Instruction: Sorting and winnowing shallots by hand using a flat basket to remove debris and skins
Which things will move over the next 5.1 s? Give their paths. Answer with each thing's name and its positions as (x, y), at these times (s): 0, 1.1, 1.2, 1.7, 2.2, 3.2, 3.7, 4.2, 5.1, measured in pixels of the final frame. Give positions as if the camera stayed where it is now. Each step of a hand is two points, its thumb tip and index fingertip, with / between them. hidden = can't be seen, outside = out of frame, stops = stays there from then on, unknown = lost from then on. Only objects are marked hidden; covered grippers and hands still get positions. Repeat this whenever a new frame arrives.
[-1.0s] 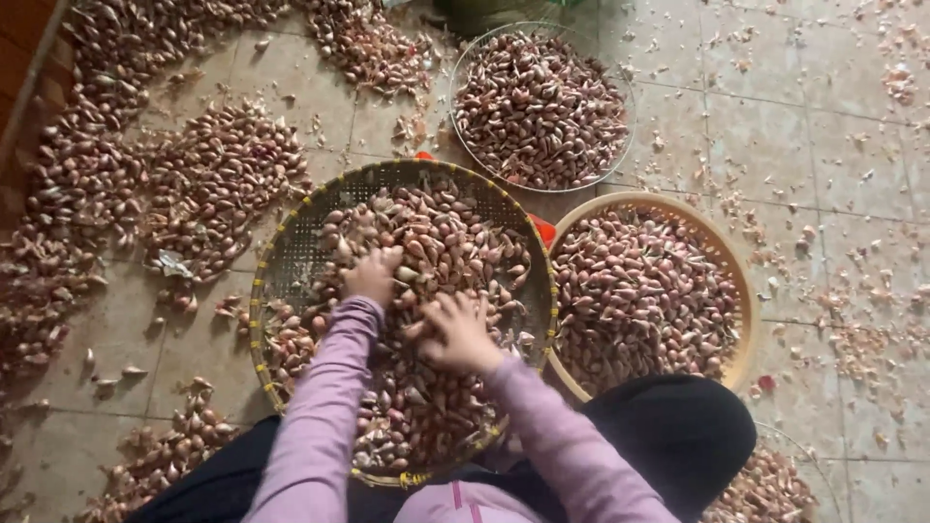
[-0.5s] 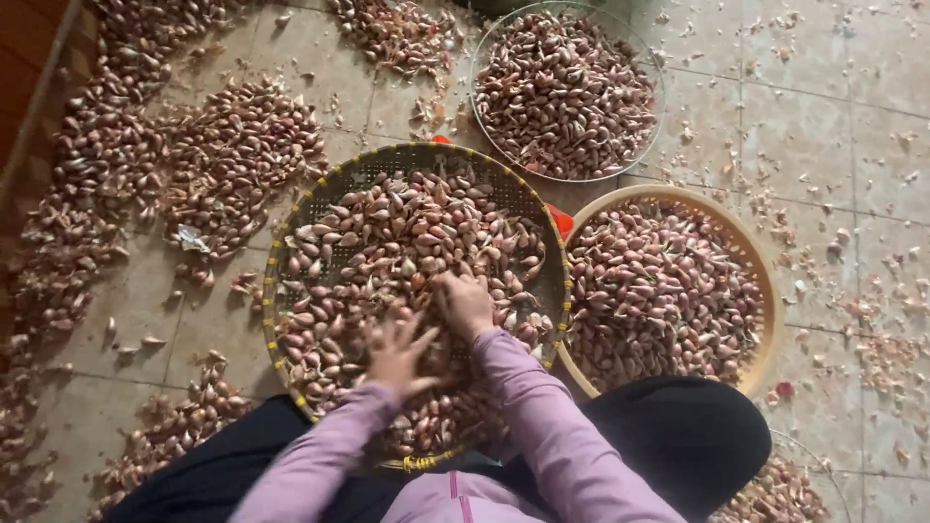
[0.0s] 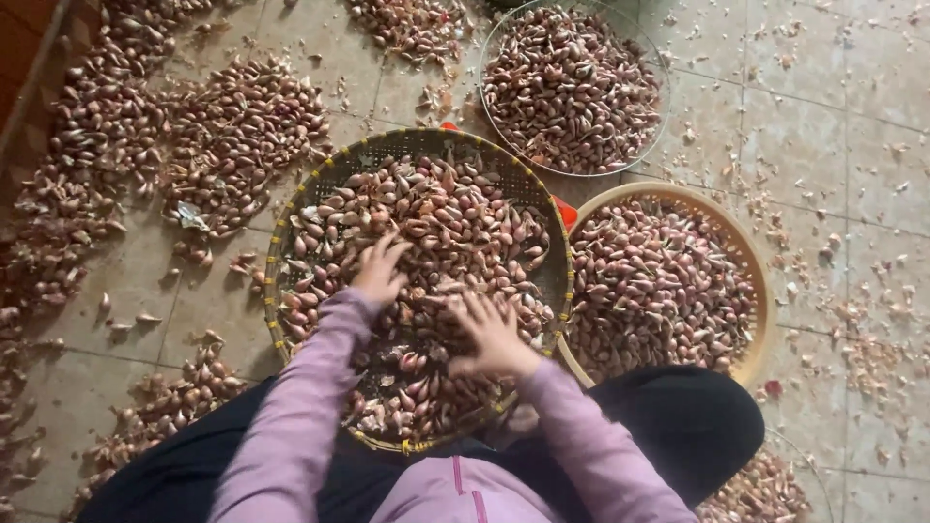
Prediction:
heap of unpeeled shallots: (417, 286) (427, 268) (432, 266) (428, 276) (421, 285) (418, 280) (422, 284) (429, 295) (427, 290)
left hand: (399, 276)/(411, 246) (411, 264)/(423, 258) (405, 266)/(423, 256) (474, 230)/(467, 215) (444, 325)/(444, 304) (454, 342)/(445, 304) (404, 285)/(403, 273) (390, 252)/(378, 222) (407, 256)/(404, 252)
right hand: (449, 368)/(449, 305) (470, 315)/(492, 271) (460, 309)/(476, 276) (467, 292)/(486, 266) (443, 333)/(446, 301) (461, 287)/(459, 267) (477, 260)/(469, 242) (419, 335)/(413, 288) (467, 304)/(453, 267)

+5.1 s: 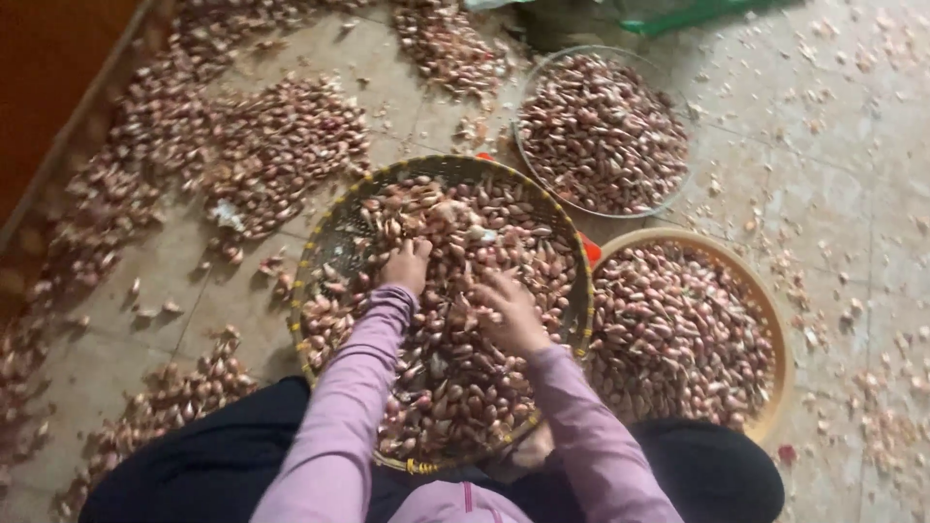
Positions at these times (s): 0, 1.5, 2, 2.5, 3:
heap of unpeeled shallots: (443, 302) (441, 293) (447, 282) (458, 309) (429, 320)
left hand: (426, 266)/(424, 262) (449, 387)/(448, 366) (430, 289)/(436, 266) (478, 306)/(484, 294) (409, 308)/(401, 271)
right hand: (482, 322)/(474, 283) (452, 328)/(443, 312) (509, 348)/(550, 320) (503, 315)/(518, 281) (433, 404)/(433, 346)

